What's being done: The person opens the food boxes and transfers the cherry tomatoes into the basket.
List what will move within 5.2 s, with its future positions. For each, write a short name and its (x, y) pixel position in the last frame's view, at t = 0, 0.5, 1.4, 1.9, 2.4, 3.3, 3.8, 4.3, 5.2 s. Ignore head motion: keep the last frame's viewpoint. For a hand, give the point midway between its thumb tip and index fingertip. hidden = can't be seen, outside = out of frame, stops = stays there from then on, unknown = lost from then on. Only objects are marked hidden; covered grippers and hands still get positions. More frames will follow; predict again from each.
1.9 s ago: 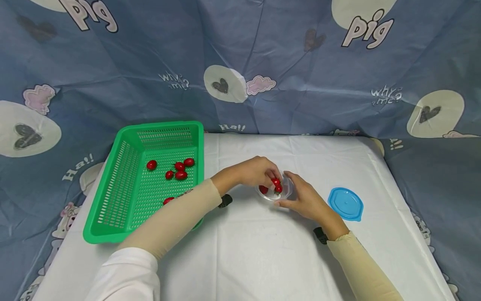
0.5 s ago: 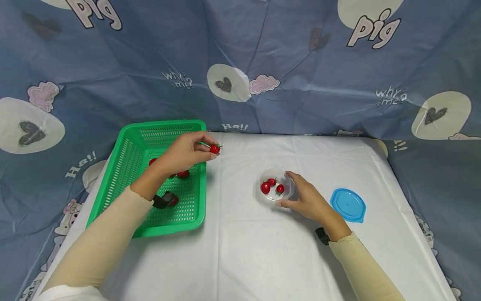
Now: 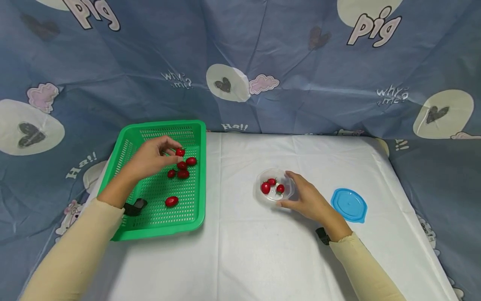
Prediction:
red cherry tomato: (180, 152) (165, 163) (166, 174) stops
left hand: (178, 153) (160, 165) (162, 174) (165, 162) (199, 150) (274, 175) (276, 184) (278, 191) (275, 193)

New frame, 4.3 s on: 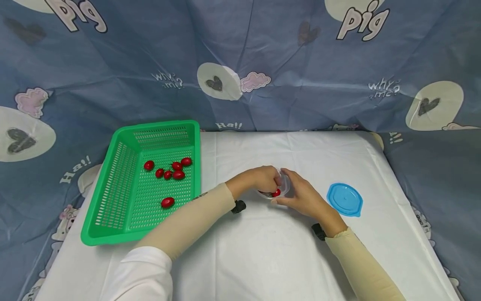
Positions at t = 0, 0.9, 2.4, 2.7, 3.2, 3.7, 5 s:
red cherry tomato: (277, 192) (275, 188) (261, 165) (240, 155) (201, 141) (175, 150) (162, 172)
left hand: (273, 188) (269, 190) (257, 168) (238, 157) (199, 145) (173, 151) (160, 175)

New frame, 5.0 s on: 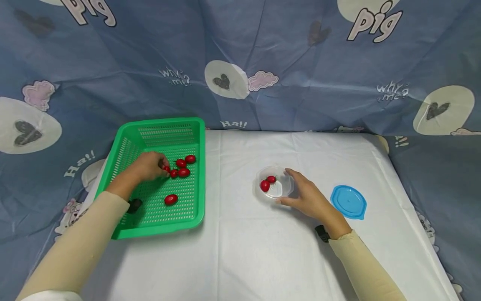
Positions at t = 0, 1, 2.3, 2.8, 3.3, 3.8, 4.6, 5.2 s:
red cherry tomato: (265, 186) (265, 186) (265, 186) (265, 186) (270, 193) (270, 192) (273, 190) (273, 180)
left hand: (164, 172) (169, 153) (275, 174) (280, 175) (276, 184) (269, 186) (267, 192) (268, 182)

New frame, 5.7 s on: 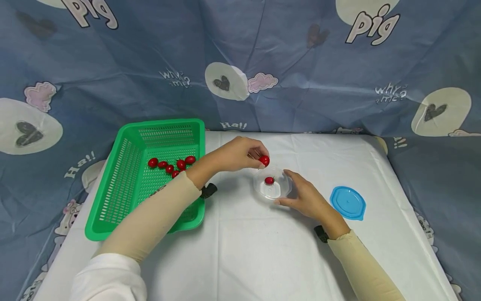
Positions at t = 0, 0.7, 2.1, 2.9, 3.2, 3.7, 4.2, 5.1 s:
red cherry tomato: (264, 161) (221, 142) (164, 178) stops
red cherry tomato: (269, 181) (269, 181) (269, 181) (269, 181) (269, 181) (269, 181) (269, 181) (264, 194)
left hand: (260, 164) (218, 144) (161, 179) (176, 151) (197, 140) (250, 150) (275, 169) (269, 188)

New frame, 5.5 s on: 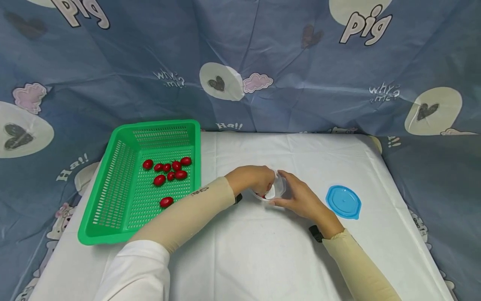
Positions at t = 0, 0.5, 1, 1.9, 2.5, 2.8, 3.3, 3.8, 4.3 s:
red cherry tomato: (264, 196) (267, 194) (269, 189) (251, 167) (198, 151) (179, 155) (161, 161) (154, 170) (151, 183)
left hand: (258, 194) (262, 193) (264, 190) (245, 169) (196, 153) (177, 155) (159, 161) (149, 174) (148, 180)

